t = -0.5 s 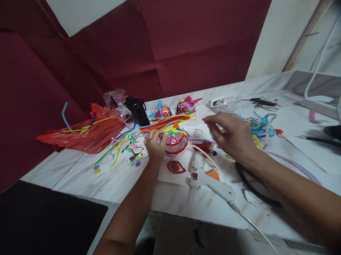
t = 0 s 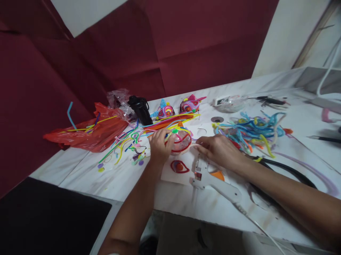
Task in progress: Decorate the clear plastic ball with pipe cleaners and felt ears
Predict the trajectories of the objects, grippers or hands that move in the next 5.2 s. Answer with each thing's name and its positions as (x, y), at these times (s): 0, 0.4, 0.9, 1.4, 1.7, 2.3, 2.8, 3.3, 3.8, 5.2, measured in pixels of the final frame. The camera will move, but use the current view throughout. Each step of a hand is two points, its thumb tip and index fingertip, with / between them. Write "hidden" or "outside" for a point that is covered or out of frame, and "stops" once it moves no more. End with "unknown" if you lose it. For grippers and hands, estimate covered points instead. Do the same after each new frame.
pale pink pipe cleaner: (194, 144) (194, 143) (194, 143) (194, 142) (194, 140) (190, 138) (190, 140) (189, 141) (189, 139) (189, 137)
left hand: (173, 135)/(172, 134) (186, 159)/(178, 133) (181, 154)/(177, 134) (177, 151)/(176, 135) (175, 149)/(175, 134) (172, 148)/(176, 134) stops
right hand: (197, 146)/(197, 147) (197, 146)/(197, 147) (198, 146)/(197, 148) (198, 143)/(197, 148) (203, 139)/(199, 144) (193, 137)/(192, 138) (194, 135)/(191, 139) (194, 136)/(191, 139) (193, 134)/(190, 134) (196, 131)/(192, 133)

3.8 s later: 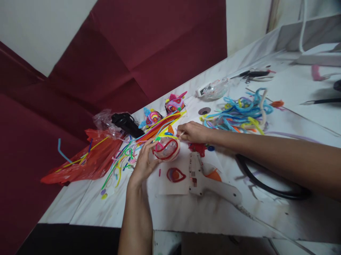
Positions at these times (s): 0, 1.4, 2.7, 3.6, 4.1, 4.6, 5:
right hand: (181, 137)/(179, 137) (183, 133)/(180, 136) (179, 141)/(178, 138) (176, 150)/(177, 139) (176, 152)/(177, 139) stops

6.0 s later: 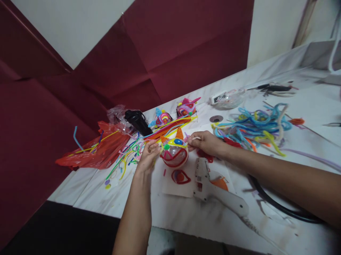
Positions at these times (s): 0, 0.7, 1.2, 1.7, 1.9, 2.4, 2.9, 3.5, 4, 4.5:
clear plastic ball with pipe-cleaner face and orange ears: (175, 152) (177, 157) (177, 159) (178, 159) (179, 160) (179, 161) (179, 162) (179, 162) (179, 157) (178, 156)
pale pink pipe cleaner: (193, 139) (193, 142) (190, 139) hidden hidden hidden hidden hidden (199, 146) (206, 140)
left hand: (160, 148)/(155, 142) (165, 159)/(166, 146) (168, 165)/(169, 144) (169, 166)/(170, 145) (169, 166)/(170, 145) (170, 168)/(171, 142) (171, 170)/(173, 143) (171, 168)/(175, 146) (170, 163)/(172, 142) (169, 166)/(169, 140)
right hand: (188, 143)/(188, 144) (190, 147)/(188, 149) (194, 141)/(194, 144) (194, 133)/(190, 138) (190, 133)/(187, 138) (185, 135)/(178, 140) (181, 137)/(178, 143) (186, 139)/(188, 142) (203, 157)/(201, 165) (198, 156)/(188, 156)

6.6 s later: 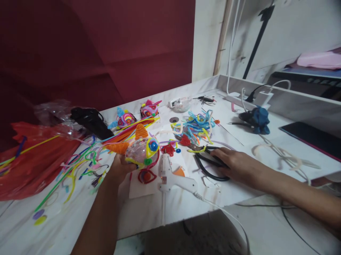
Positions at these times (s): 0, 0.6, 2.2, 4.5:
large black-handled scissors: (201, 154) (183, 162) stops
left hand: (138, 168)/(133, 152) (139, 167)/(133, 154) (138, 174)/(131, 143) (144, 175)/(133, 145)
right hand: (219, 166)/(210, 159) (190, 189)/(181, 182) unknown

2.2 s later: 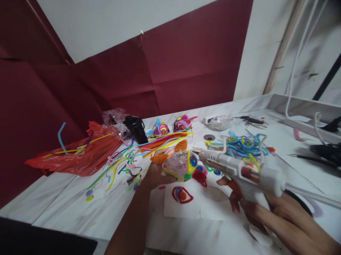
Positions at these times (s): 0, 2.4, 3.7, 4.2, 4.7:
white hot glue gun: hidden hidden (215, 191) (217, 203) (218, 213)
left hand: (176, 182)/(169, 151) (180, 186)/(171, 153) (182, 187)/(172, 153) (181, 186)/(171, 152) (176, 179)/(167, 150)

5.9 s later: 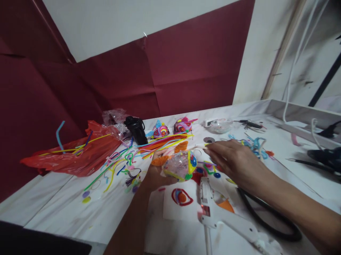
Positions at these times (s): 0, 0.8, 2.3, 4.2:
right hand: (207, 150)/(207, 158) (193, 164)/(185, 164) (180, 178)/(174, 178) (167, 177)/(160, 168)

